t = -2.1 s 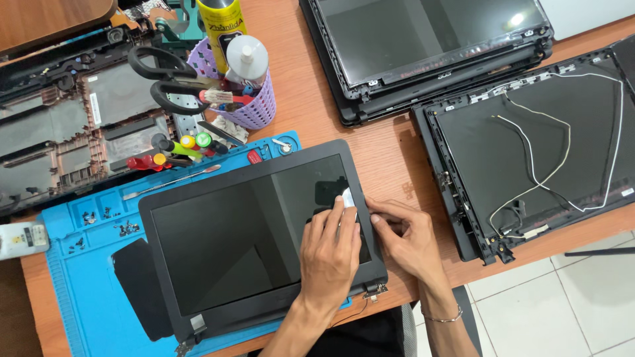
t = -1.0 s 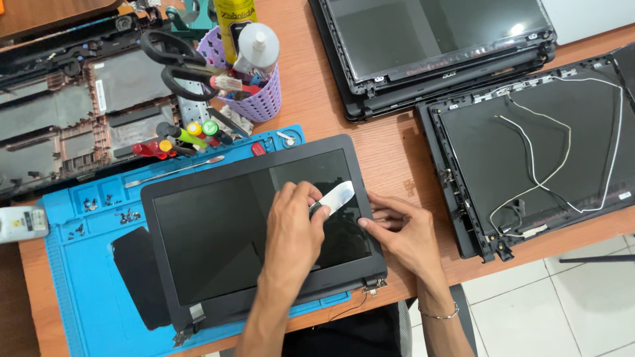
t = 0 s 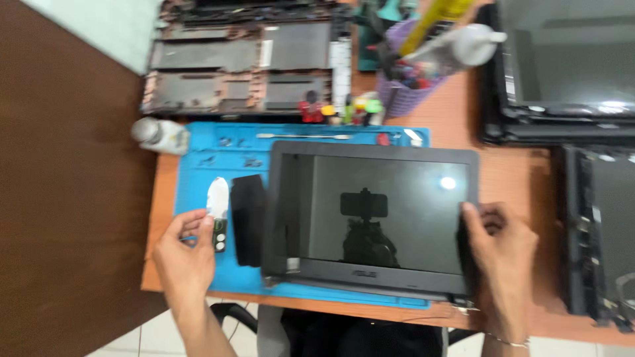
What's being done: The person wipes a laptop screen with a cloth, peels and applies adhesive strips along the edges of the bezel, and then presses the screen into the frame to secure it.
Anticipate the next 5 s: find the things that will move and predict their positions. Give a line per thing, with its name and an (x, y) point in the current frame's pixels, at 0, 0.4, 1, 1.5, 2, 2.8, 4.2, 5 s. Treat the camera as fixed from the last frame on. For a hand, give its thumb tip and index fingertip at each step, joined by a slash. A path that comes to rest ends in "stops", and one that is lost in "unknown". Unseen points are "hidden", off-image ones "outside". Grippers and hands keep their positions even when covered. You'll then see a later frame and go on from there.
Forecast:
metal pry blade with black handle: (217, 213) (207, 224) (187, 234) stops
thin black flexible plastic sheet: (248, 220) (248, 220) (248, 220) (248, 220) (225, 211) (333, 209) (414, 239) (422, 247)
left hand: (208, 217)/(205, 212) (202, 231)/(190, 228) (233, 232)/(206, 225) (236, 230)/(184, 218) (242, 215)/(189, 196) (320, 187)/(313, 184) (431, 195)/(422, 197) (437, 207)/(425, 212)
right hand: (468, 208)/(480, 212) (445, 209)/(466, 189) (319, 236)/(322, 200) (318, 237)/(322, 202) (321, 237)/(327, 205) (412, 223)/(417, 195) (445, 212)/(441, 192) (449, 216)/(444, 187)

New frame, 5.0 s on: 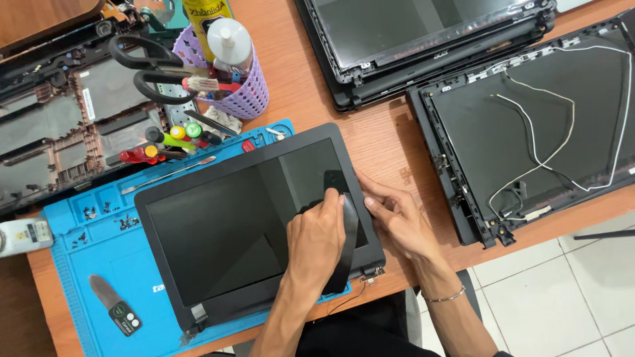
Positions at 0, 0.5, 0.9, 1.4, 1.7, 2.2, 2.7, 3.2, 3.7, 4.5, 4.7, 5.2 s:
thin black flexible plastic sheet: (343, 243) (339, 252) (339, 260) (331, 255) (321, 239) (325, 216) (336, 214) (339, 211) (322, 209) (317, 200) (318, 200) (329, 214)
left hand: (344, 200)/(335, 208) (345, 210)/(335, 217) (350, 220)/(338, 225) (347, 203)/(334, 211) (340, 182)/(327, 191) (322, 160)/(318, 173) (319, 157)/(318, 171) (319, 154)/(316, 170) (314, 147)/(309, 159) (312, 139)/(307, 147) (318, 143)/(312, 154) (323, 156)/(317, 168)
right hand: (365, 201)/(355, 173) (363, 201)/(351, 173) (363, 200)/(353, 173) (364, 200)/(352, 175) (364, 200)/(352, 174) (361, 201)/(351, 175) (360, 203)/(351, 178) (359, 202)/(350, 178) (357, 206)/(348, 181) stops

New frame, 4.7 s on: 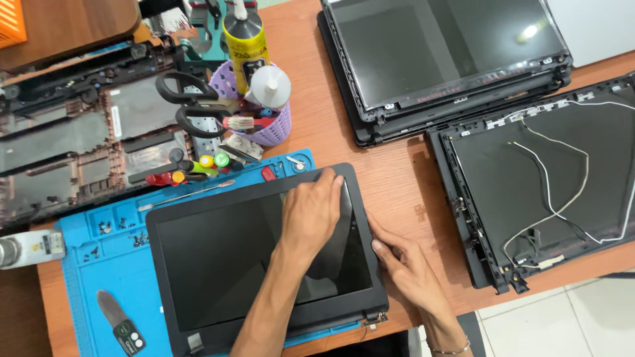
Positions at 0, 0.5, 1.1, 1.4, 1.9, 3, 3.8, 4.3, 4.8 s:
thin black flexible plastic sheet: (334, 234) (345, 249) (346, 249) (340, 255) (344, 261) (342, 249) (346, 272) (344, 275) (352, 254)
left hand: (339, 178)/(332, 188) (343, 192)/(336, 202) (342, 190)/(334, 200) (344, 199)/(336, 208) (346, 205)/(338, 215) (344, 190)/(337, 202) (354, 221)/(344, 230) (355, 218)/(342, 228) (352, 221)/(343, 224)

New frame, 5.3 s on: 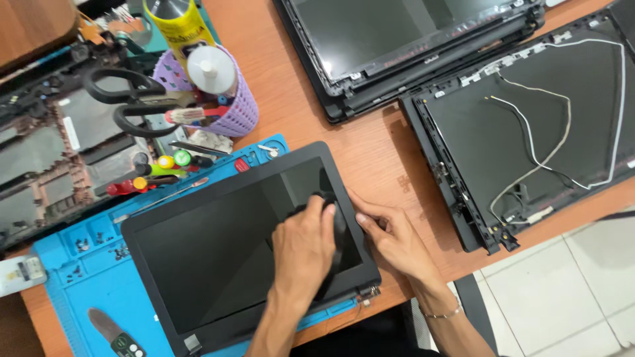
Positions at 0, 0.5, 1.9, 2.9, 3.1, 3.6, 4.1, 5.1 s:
thin black flexible plastic sheet: (335, 250) (339, 255) (334, 256) (334, 238) (330, 238) (309, 236) (309, 213) (325, 219)
left hand: (331, 205)/(323, 209) (336, 212)/(328, 214) (329, 208)/(324, 215) (327, 197)/(321, 209) (326, 194)/(320, 205) (318, 174)/(310, 179) (293, 152)/(291, 161) (309, 161)/(305, 175)

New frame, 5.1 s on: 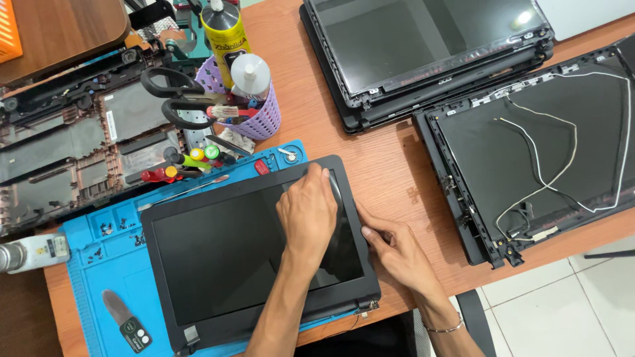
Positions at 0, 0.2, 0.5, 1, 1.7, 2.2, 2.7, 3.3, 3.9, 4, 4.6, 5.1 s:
thin black flexible plastic sheet: (336, 226) (331, 229) (338, 225) (339, 234) (344, 238) (342, 242) (321, 245) (316, 236) (329, 221) (334, 222) (324, 227) (325, 225)
left hand: (326, 170)/(320, 183) (325, 166)/(321, 177) (325, 169)/(320, 179) (329, 181)/(323, 195) (333, 193)/(327, 206) (337, 202)/(329, 213) (336, 190)/(326, 195) (328, 177)/(320, 182) (319, 165)/(315, 173) (321, 166)/(316, 174) (316, 177)/(313, 179) (316, 183)/(317, 173)
right hand: (362, 230)/(353, 201) (363, 232)/(354, 203) (361, 230)/(354, 201) (363, 231)/(354, 203) (364, 232)/(355, 205) (363, 231)/(356, 203) (364, 229)/(355, 203) (364, 229)/(355, 201) (361, 232)/(352, 204) (361, 232)/(352, 201) (357, 208)/(349, 205) (355, 196)/(348, 175)

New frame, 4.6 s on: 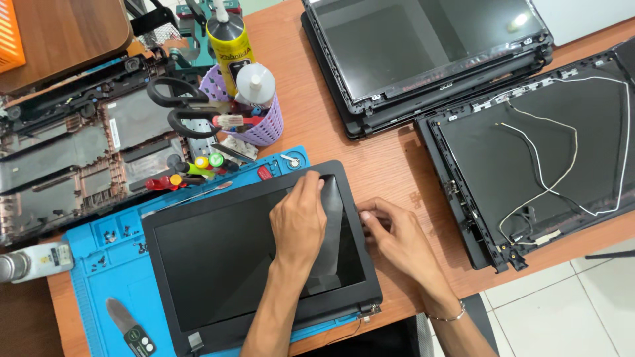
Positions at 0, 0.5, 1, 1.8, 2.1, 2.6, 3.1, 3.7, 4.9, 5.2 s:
thin black flexible plastic sheet: (328, 233) (330, 231) (330, 231) (335, 232) (335, 234) (336, 238) (336, 244) (326, 248) (333, 267) (336, 270)
left hand: (320, 183)/(317, 185) (321, 189)/(321, 179) (321, 179)/(317, 184) (321, 183)/(318, 186) (320, 183)/(315, 187) (320, 193)/(316, 193) (321, 203)/(319, 204) (319, 198)/(314, 202) (327, 216)/(323, 221) (328, 219)/(324, 224)
right hand: (361, 214)/(353, 211) (359, 201)/(352, 180) (358, 202)/(350, 183) stops

